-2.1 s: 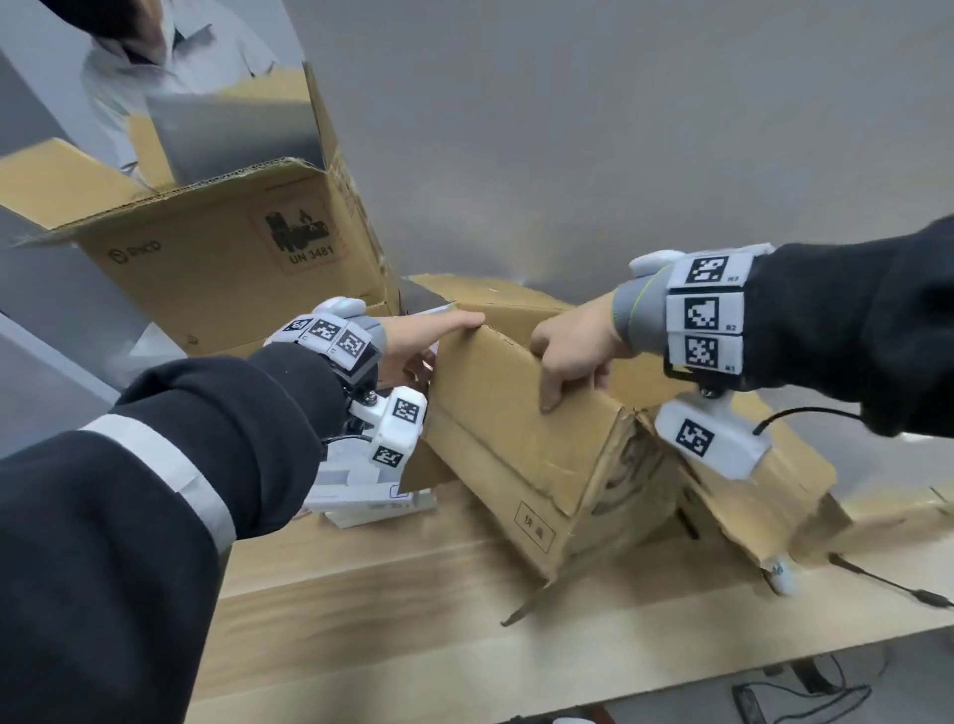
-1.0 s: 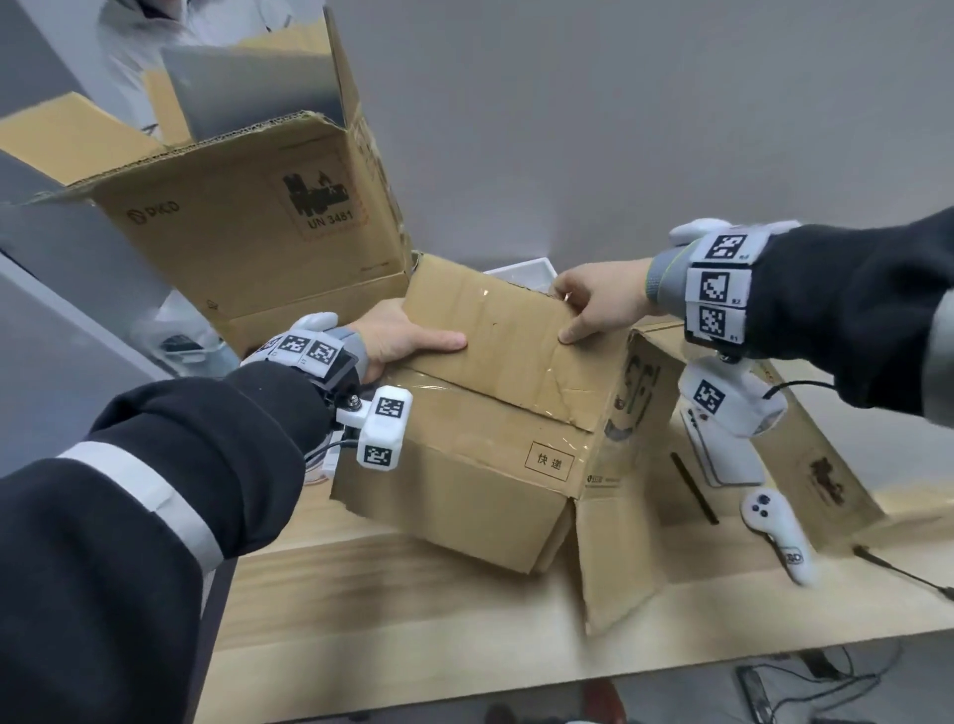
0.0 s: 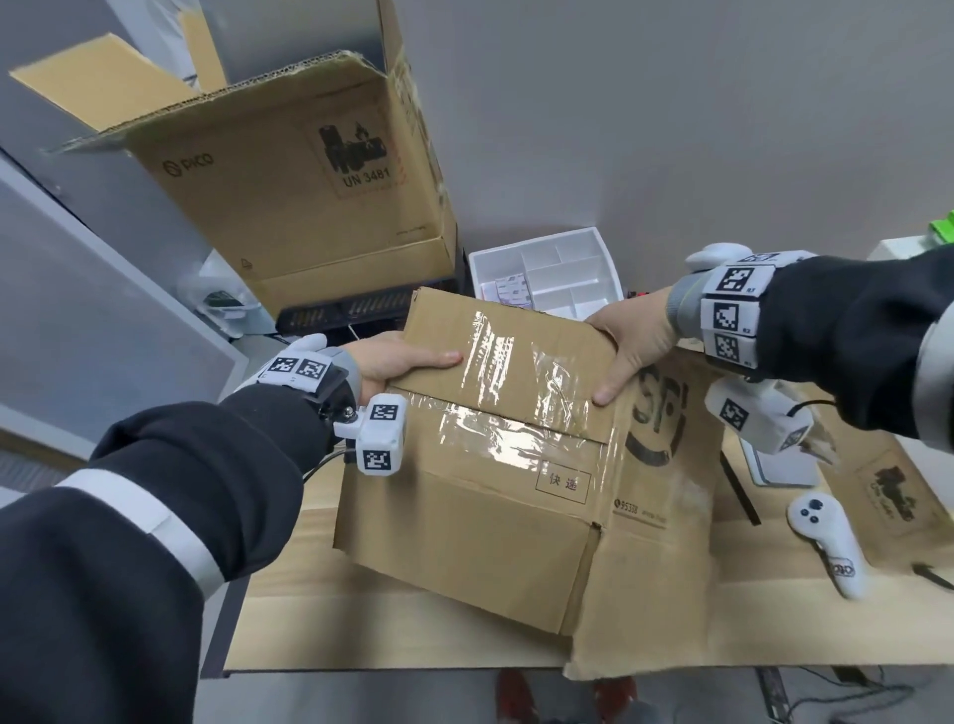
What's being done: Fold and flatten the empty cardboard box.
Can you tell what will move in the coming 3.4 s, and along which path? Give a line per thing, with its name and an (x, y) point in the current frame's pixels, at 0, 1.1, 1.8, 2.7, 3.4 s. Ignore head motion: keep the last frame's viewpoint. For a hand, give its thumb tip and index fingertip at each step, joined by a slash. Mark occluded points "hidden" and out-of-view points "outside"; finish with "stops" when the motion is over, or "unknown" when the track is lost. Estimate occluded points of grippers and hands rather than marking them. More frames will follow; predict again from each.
brown SF cardboard box: (537, 478) (529, 527) (550, 552) (556, 541) (547, 546)
left hand: (458, 362)/(459, 359) (429, 428)/(447, 411) (421, 502)/(436, 493) (449, 471)/(448, 487) (450, 461)/(446, 472)
right hand: (600, 412)/(586, 369) (565, 459)/(541, 393) (515, 544)/(497, 428) (534, 505)/(502, 451) (492, 435)/(504, 426)

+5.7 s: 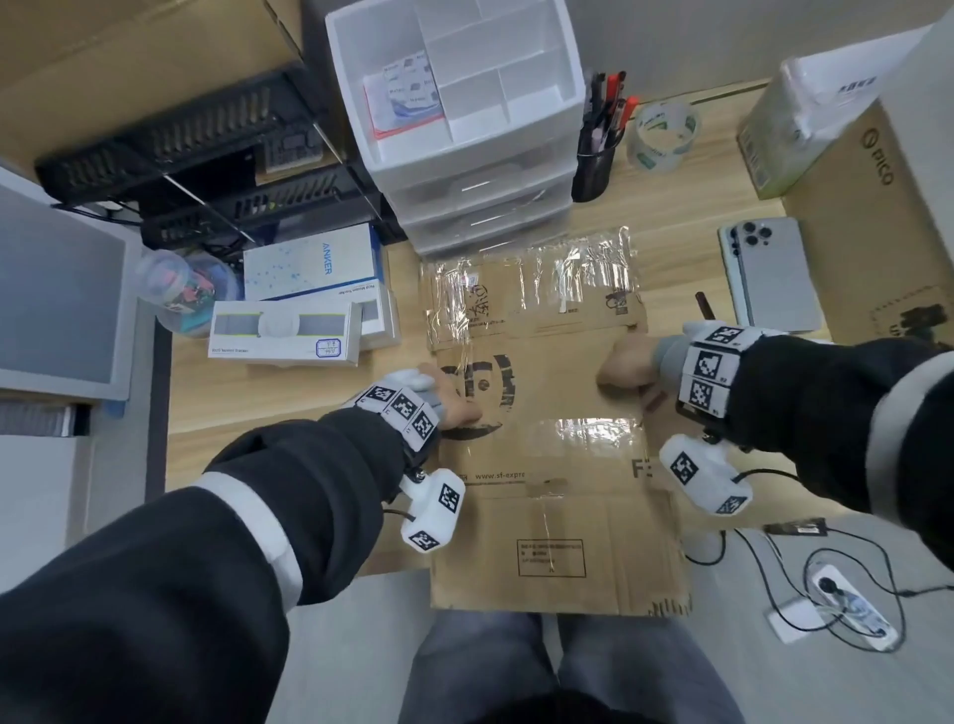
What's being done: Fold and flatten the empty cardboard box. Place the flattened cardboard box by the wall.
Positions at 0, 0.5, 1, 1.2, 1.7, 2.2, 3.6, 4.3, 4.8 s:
brown SF cardboard box: (549, 425) (547, 427) (546, 425) (546, 423) (549, 432) (548, 448) outside outside outside
left hand: (482, 409)/(449, 405) (551, 439)/(494, 420) (548, 434)/(494, 423) (546, 433)/(483, 406) (491, 443)/(460, 432) (461, 436)/(452, 432) outside outside unknown
right hand: (612, 369)/(625, 386) (599, 416)/(614, 426) (596, 394)/(616, 388) (594, 376)/(622, 397) (600, 376)/(616, 404) (615, 391)/(628, 401) outside outside outside

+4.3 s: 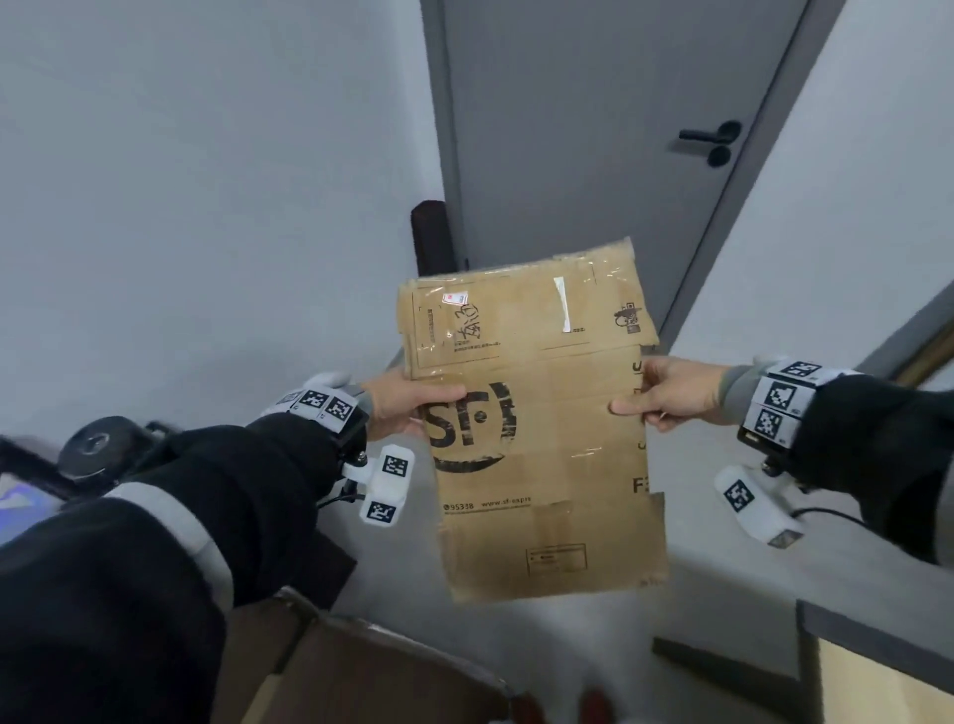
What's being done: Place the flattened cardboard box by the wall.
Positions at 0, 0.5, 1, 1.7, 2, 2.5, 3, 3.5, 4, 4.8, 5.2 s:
brown SF cardboard box: (537, 422) (453, 314) (434, 244) (279, 228) (279, 267) (305, 322) (325, 351) (330, 360) (330, 357) (334, 360) (338, 364)
left hand: (473, 398)/(474, 385) (356, 306)/(372, 322) (346, 288)/(337, 291) (275, 313)/(268, 309) (284, 339)/(276, 340) (303, 376)/(295, 375) (322, 398)/(315, 398) (324, 404)/(321, 409) (328, 400)/(318, 406) (337, 409)/(325, 418) (347, 412)/(344, 412)
right hand: (615, 410)/(616, 392) (499, 324)/(497, 317) (459, 268)/(450, 257) (354, 274)/(356, 272) (348, 303)/(347, 302) (348, 346)/(348, 344) (363, 368)/(360, 365) (360, 372)/(358, 371) (366, 370)/(365, 367) (367, 372)/(367, 369) (380, 382)/(380, 380)

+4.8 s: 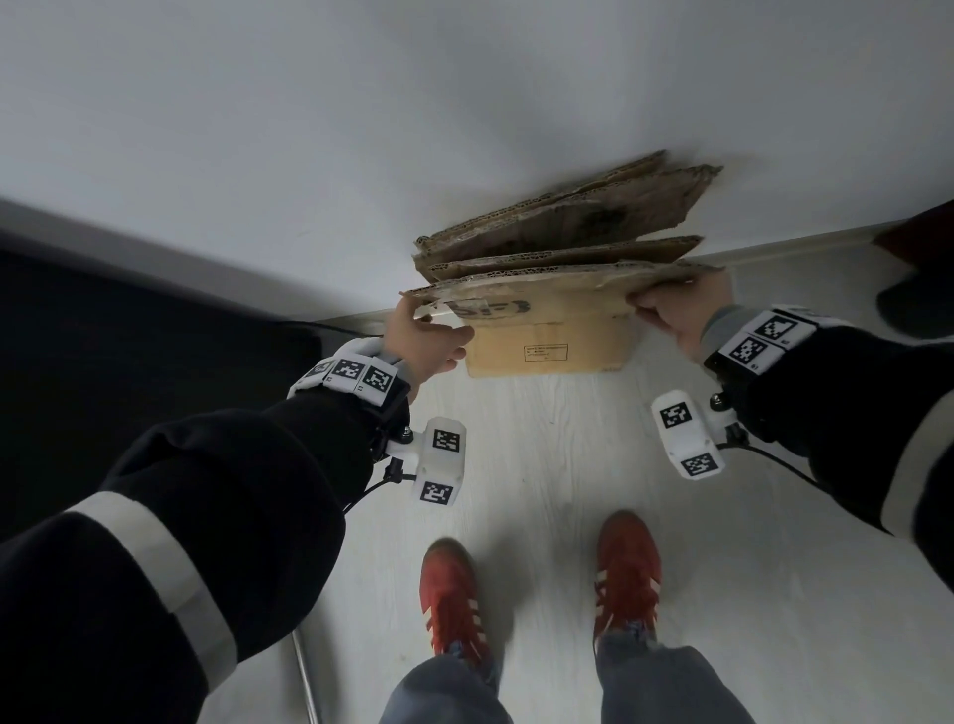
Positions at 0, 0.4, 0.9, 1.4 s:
brown SF cardboard box: (555, 269) (560, 277) (563, 304) (563, 304)
left hand: (471, 331)/(442, 309) (482, 360)/(475, 355) (499, 400)/(498, 394) (473, 424)/(486, 432)
right hand: (631, 295)/(636, 290) (628, 343)/(636, 330) (676, 405)/(679, 375) (721, 425)/(720, 385)

